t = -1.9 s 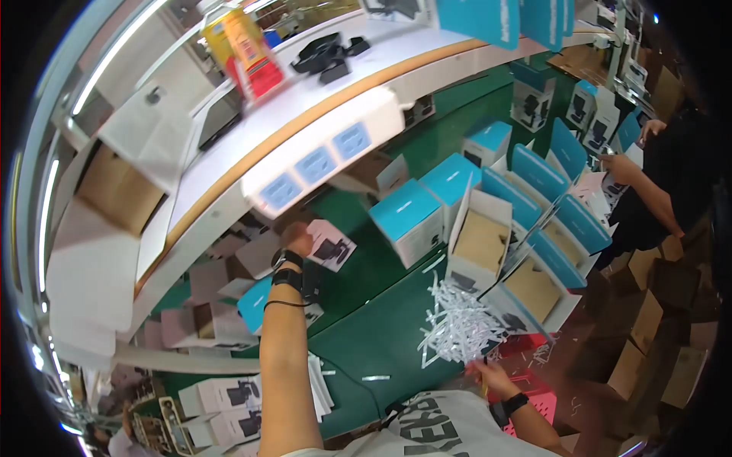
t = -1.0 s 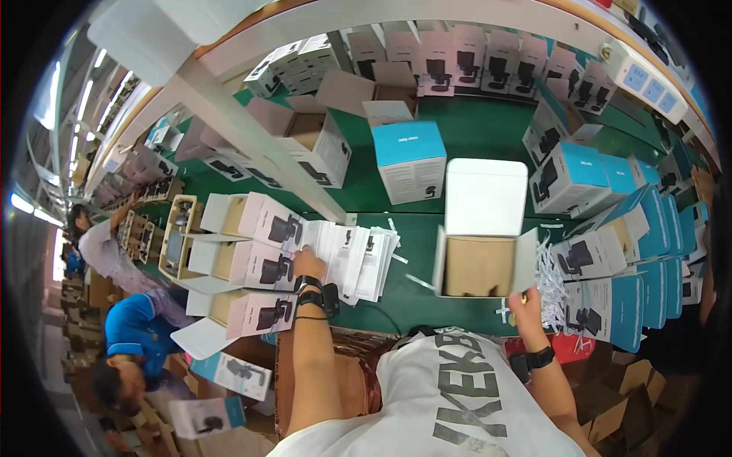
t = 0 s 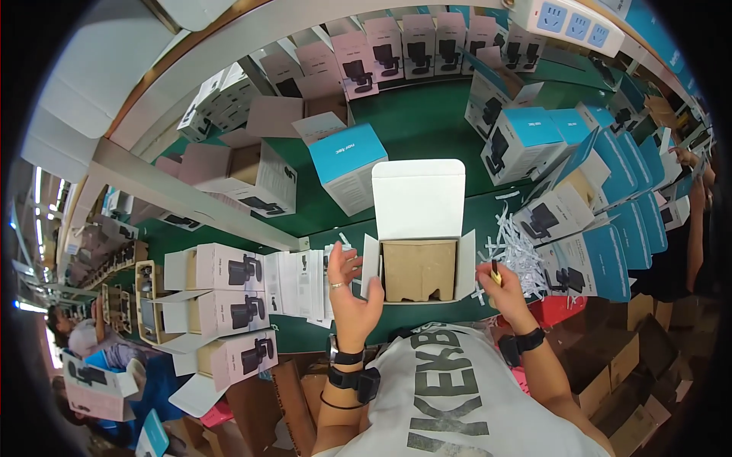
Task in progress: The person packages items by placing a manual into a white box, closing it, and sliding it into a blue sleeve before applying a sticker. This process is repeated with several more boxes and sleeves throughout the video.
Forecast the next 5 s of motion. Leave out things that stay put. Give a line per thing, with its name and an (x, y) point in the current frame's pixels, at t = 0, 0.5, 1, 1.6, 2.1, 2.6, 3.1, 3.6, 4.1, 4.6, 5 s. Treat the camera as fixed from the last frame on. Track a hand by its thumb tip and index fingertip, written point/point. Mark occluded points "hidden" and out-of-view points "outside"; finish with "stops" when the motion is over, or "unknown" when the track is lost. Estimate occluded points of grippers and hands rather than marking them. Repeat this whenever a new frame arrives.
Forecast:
white product box with blue lid: (419, 265) (414, 260) (421, 264) (412, 265) (412, 261) (418, 262) (429, 251) (431, 257) (417, 269) (420, 268) (432, 264)
yellow utility knife: (495, 275) (464, 264) (486, 247) (472, 259) (431, 254) (400, 248) (461, 239) (491, 249) (403, 283) (434, 283) (455, 284)
left hand: (372, 281)/(347, 249) (444, 300)/(427, 253) (447, 305)/(432, 258) (447, 306)/(431, 258) (438, 307)/(440, 276) (428, 309)/(438, 283) (435, 301)/(443, 274) (445, 304)/(440, 266) (430, 305)/(426, 283) (428, 306)/(424, 283) (435, 296)/(415, 265)
right hand: (480, 277)/(477, 269) (450, 270)/(459, 248) (472, 244)/(476, 241) (467, 267)/(471, 253) (433, 258)/(431, 246) (399, 256)/(400, 248) (448, 245)/(447, 232) (493, 214)/(478, 204) (410, 284)/(404, 275) (398, 291)/(392, 282) (502, 242)/(507, 232)

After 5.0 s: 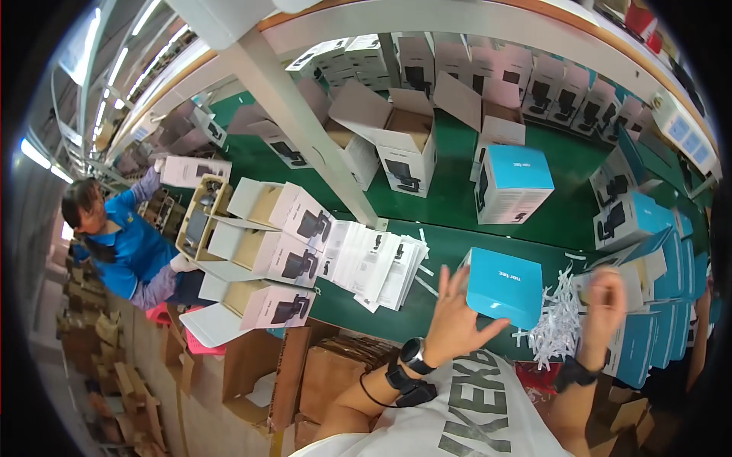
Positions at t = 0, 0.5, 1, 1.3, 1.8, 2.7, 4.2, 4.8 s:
white product box with blue lid: (503, 288) (503, 269) (501, 277) (500, 272) (508, 275) (508, 273) (623, 198) (628, 206)
white product box with blue lid: (514, 184) (514, 184) (514, 184) (514, 184) (514, 184) (514, 184) (514, 184) (633, 175)
yellow utility knife: (521, 314) (536, 322) (537, 318) hidden hidden hidden hidden hidden
left hand: (500, 318)/(499, 282) (468, 304)/(473, 273) (468, 315)/(481, 281) (497, 317)/(515, 274) (488, 308)/(511, 265) (492, 303)/(507, 258) (604, 213)/(609, 176) (601, 179)/(594, 144)
right hand: (575, 293)/(582, 286) (515, 315)/(529, 294) (516, 323)/(525, 305) (507, 321)/(513, 304) (512, 315)/(514, 299) (553, 269)/(557, 243) (522, 370)/(515, 369) (519, 377)/(517, 374)

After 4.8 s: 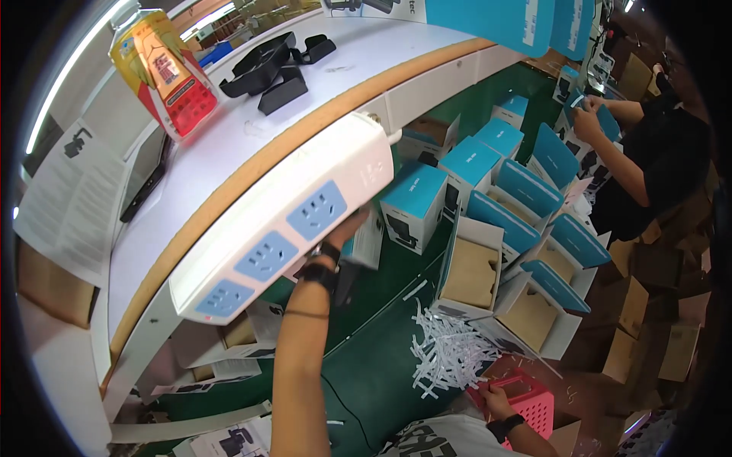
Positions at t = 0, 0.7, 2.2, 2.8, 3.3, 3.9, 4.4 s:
white product box with blue lid: (264, 264) (264, 264) (264, 264) (364, 385) (363, 387) (365, 389) hidden
yellow utility knife: hidden hidden (462, 402) (402, 382) (393, 388) (396, 387) (384, 374)
left hand: (375, 217)/(347, 189) (313, 237)/(308, 220) outside/(297, 454) (342, 428)/(315, 416) (385, 424)/(366, 402) (389, 426)/(369, 403) unknown
right hand: (481, 390)/(477, 391) (491, 408)/(489, 409) (452, 390)/(445, 389) (391, 386)/(392, 369) (388, 395)/(387, 378) (389, 391)/(390, 382) (379, 387)/(384, 375)

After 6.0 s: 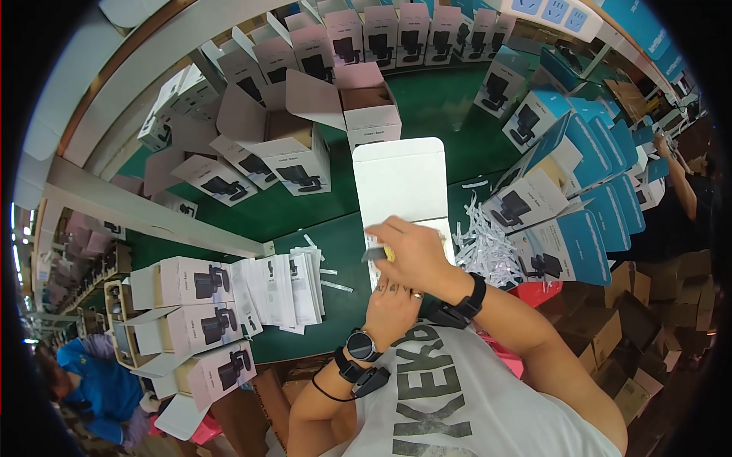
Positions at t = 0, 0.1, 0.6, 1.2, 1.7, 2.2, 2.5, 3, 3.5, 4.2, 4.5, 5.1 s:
white product box with blue lid: (406, 240) (403, 239) (400, 239) (388, 246) (387, 269) (390, 272) (389, 272) (387, 270) (385, 262) (384, 260) (391, 256) (432, 218)
yellow utility knife: (381, 254) (373, 247) (368, 244) (455, 231) (380, 279) (363, 275) (380, 283) (513, 246) (443, 299) hidden hidden hidden
left hand: (415, 299)/(418, 278) (415, 297)/(418, 276) (410, 297)/(417, 273) (407, 300)/(404, 269) (392, 304)/(387, 286) (392, 308)/(388, 281) (392, 307)/(389, 286) (384, 306)/(364, 277) (375, 304)/(365, 278) (412, 296)/(415, 260) (405, 290)/(402, 241) (432, 249)/(426, 202)
right hand: (375, 267)/(369, 251) (374, 254)/(370, 239) (372, 249)/(370, 237) (451, 208)/(442, 191) (378, 290)/(375, 278) (358, 288)/(359, 279) (367, 296)/(365, 286) (488, 258)/(495, 229) (424, 297)/(425, 282) (426, 295)/(423, 284) (428, 288)/(427, 279) (468, 268)/(461, 265)

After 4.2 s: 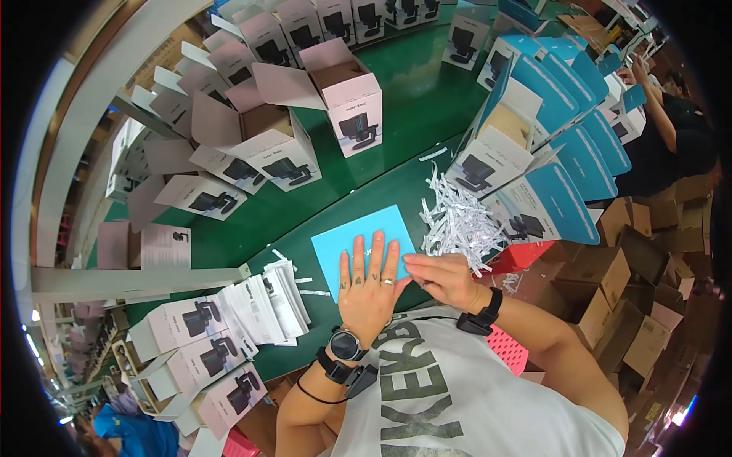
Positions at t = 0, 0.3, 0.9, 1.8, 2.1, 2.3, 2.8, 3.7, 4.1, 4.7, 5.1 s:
white product box with blue lid: (364, 251) (370, 245) (409, 192) (470, 68) stops
white product box with blue lid: (351, 103) (351, 103) (351, 103) (370, 100) (389, 230) (373, 242) (364, 233) (328, 242) (334, 236) (340, 234) (343, 233)
yellow utility knife: hidden hidden hidden (490, 272) (457, 216) (441, 241) (442, 257) (442, 278) (421, 225) (413, 202) (417, 205)
left hand: (403, 282)/(396, 244) (393, 278)/(377, 227) (411, 228)/(392, 180) (353, 118)/(365, 110) (334, 255)/(339, 216) (359, 300)/(329, 265) (306, 294)/(287, 275) (295, 285)/(247, 251) (346, 283)/(309, 241) (391, 286)/(373, 235) (391, 288)/(375, 236)
right hand: (417, 277)/(410, 267) (417, 269)/(414, 261) (454, 239)/(447, 238) (481, 272)/(475, 270) (443, 241)/(448, 188) (422, 262)/(420, 210) (404, 230)/(409, 207) (433, 282)/(426, 284) (401, 233)/(399, 213) (401, 205)/(404, 197) (405, 206)/(408, 199)

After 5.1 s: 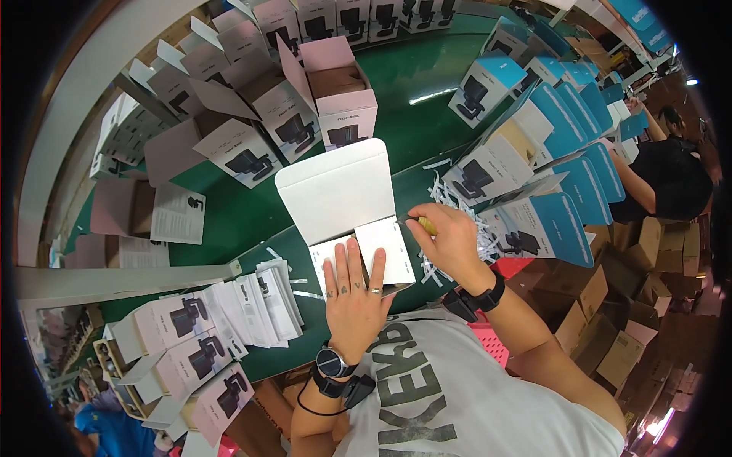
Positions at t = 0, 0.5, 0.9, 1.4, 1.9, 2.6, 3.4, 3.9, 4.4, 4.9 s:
yellow utility knife: (424, 224) (417, 246) (411, 229) (414, 239) (411, 224) (430, 215) (428, 233) (429, 242) (472, 254) (343, 244)
right hand: (413, 223)/(417, 217) (410, 237)/(414, 229) (404, 232)/(409, 224) (406, 242)/(409, 232) (399, 229)/(405, 217) (413, 227)/(418, 226) (413, 241)/(421, 235) (403, 223)/(416, 224) (466, 256)/(467, 246) (344, 251)/(340, 241)

